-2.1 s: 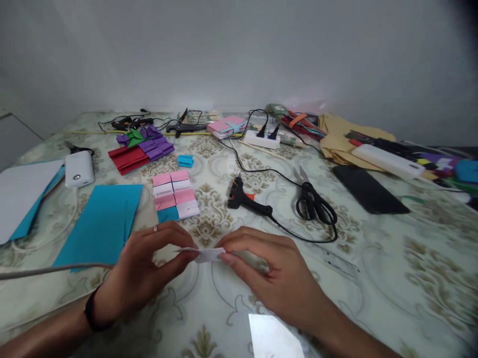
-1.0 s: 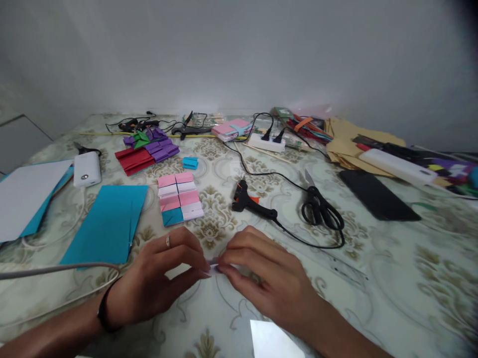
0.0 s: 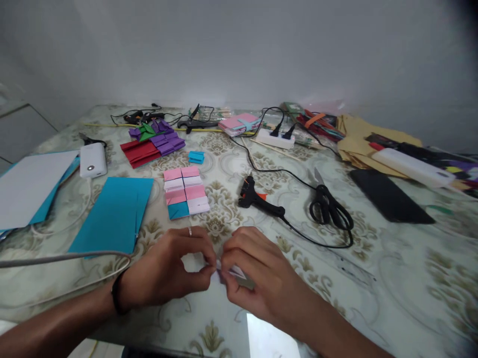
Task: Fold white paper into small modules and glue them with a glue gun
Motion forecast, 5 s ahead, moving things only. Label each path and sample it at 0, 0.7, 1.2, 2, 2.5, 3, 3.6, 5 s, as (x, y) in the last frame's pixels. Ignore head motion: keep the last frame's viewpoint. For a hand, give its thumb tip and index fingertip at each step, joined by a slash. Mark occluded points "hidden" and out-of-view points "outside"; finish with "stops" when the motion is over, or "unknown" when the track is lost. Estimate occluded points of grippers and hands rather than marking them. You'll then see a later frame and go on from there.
small folded white paper: (219, 270) (221, 264) (214, 250) (217, 259) (222, 274) (221, 281) (218, 271) (220, 263)
left hand: (206, 261)/(214, 271) (214, 260)/(219, 270) (201, 250)/(206, 263) (212, 252)/(215, 255) (215, 259)/(222, 263) (209, 265)/(216, 278) (215, 263)/(216, 272) (205, 263)/(230, 269)
right hand: (232, 261)/(230, 278) (231, 259)/(225, 267) (235, 253)/(232, 262) (226, 258)/(229, 264) (227, 259)/(233, 266) (239, 273)/(238, 278) (228, 257)/(226, 267) (223, 264)/(224, 264)

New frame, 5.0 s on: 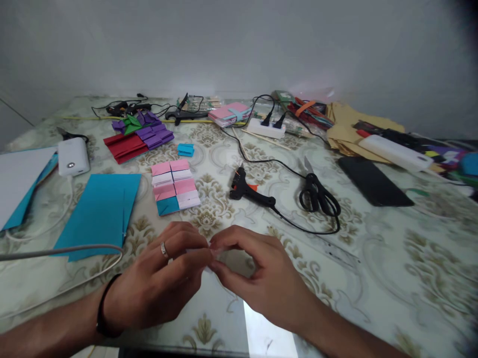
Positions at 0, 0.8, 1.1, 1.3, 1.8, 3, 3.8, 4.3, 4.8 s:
small folded white paper: (209, 259) (201, 250) (201, 254) (203, 257) (204, 254) (209, 244) (204, 258) (208, 270) (216, 260)
left hand: (194, 259)/(218, 263) (201, 246)/(200, 246) (205, 250)/(200, 252) (204, 249)/(200, 252) (205, 247)/(202, 251) (194, 230)/(193, 235) (198, 242)/(203, 240) (199, 246)/(205, 242) (207, 272)/(216, 242)
right hand: (213, 259)/(213, 259) (217, 250)/(217, 251) (214, 251)/(219, 266) (220, 246)/(222, 268) (223, 252)/(226, 264) (214, 247)/(207, 240) (215, 255)/(208, 247) (209, 268)/(214, 272) (219, 245)/(218, 250)

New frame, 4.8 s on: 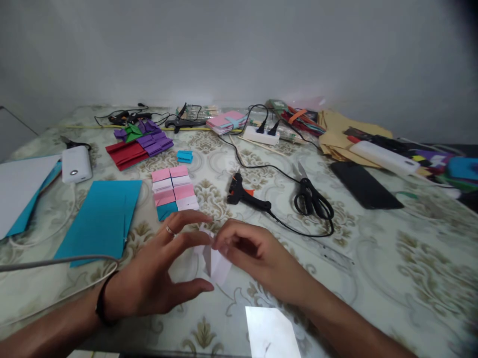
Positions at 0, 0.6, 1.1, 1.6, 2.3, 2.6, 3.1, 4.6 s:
small folded white paper: (214, 263) (214, 255) (212, 245) (210, 242) (208, 249) (206, 257) (207, 257) (205, 238)
left hand: (206, 275)/(214, 245) (185, 254)/(207, 254) (193, 253)/(206, 244) (198, 264)/(208, 240) (197, 252)/(204, 245) (203, 258)/(206, 267) (203, 249)/(201, 263) (197, 240)/(201, 234)
right hand: (217, 248)/(216, 253) (220, 285)/(216, 246) (217, 256)/(221, 256) (216, 248)/(211, 251) (210, 247)/(215, 246) (207, 253)/(214, 266) (214, 246)/(225, 265) (214, 243)/(211, 243)

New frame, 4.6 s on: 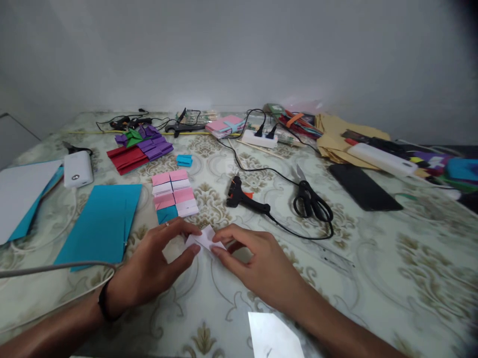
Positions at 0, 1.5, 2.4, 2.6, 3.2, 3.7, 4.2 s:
small folded white paper: (205, 242) (201, 245) (205, 245) (202, 248) (202, 248) (207, 247) (211, 255)
left hand: (196, 243)/(200, 238) (199, 238)/(189, 247) (199, 257)/(208, 236) (201, 250)/(205, 241) (196, 244)/(195, 239) (198, 242)/(198, 238) (206, 251)/(202, 268)
right hand: (213, 247)/(210, 247) (208, 255)/(208, 256) (219, 239)/(217, 244) (216, 246)/(212, 251) (211, 250)/(211, 239) (211, 257)/(210, 242) (206, 255)/(214, 251)

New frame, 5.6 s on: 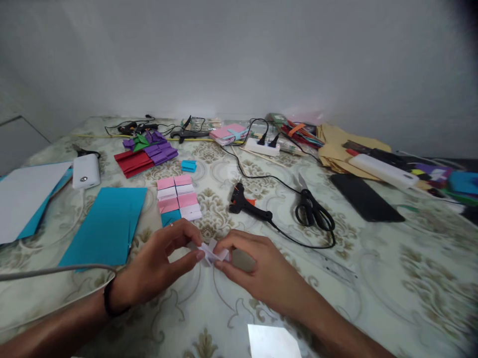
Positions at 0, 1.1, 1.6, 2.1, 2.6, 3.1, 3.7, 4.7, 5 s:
left hand: (204, 249)/(201, 250) (210, 281)/(216, 252) (194, 254)/(220, 245) (199, 257)/(209, 255) (189, 242)/(200, 230) (199, 270)/(213, 233) (200, 255)/(211, 255) (200, 246)/(204, 249) (200, 247)/(202, 247)
right hand: (214, 260)/(213, 259) (208, 266)/(220, 258) (218, 252)/(219, 256) (216, 257)/(220, 262) (223, 254)/(218, 261) (221, 250)/(214, 249) (231, 237)/(226, 223) (223, 247)/(224, 254) (225, 246)/(226, 256)

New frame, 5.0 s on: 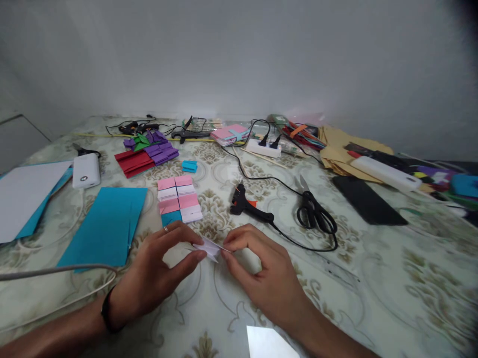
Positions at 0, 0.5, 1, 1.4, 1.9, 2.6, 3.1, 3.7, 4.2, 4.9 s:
small folded white paper: (209, 249) (209, 251) (212, 257) (209, 258) (204, 259) (211, 249) (212, 257) (207, 264) (211, 263) (208, 256)
left hand: (201, 250)/(203, 249) (207, 257)/(198, 247) (207, 256)/(197, 234) (206, 256)/(197, 233) (209, 261)/(209, 241) (195, 240)/(200, 233) (199, 258)/(216, 256) (201, 255)/(205, 253) (186, 259)/(198, 270) (198, 261)/(203, 249)
right hand: (227, 248)/(227, 259) (226, 245)/(228, 255) (222, 245)/(223, 250) (220, 249)/(219, 252) (223, 255)/(212, 263) (224, 255)/(219, 261) (222, 251)/(223, 261) (220, 255)/(214, 261) (229, 262)/(215, 270) (223, 260)/(221, 266)

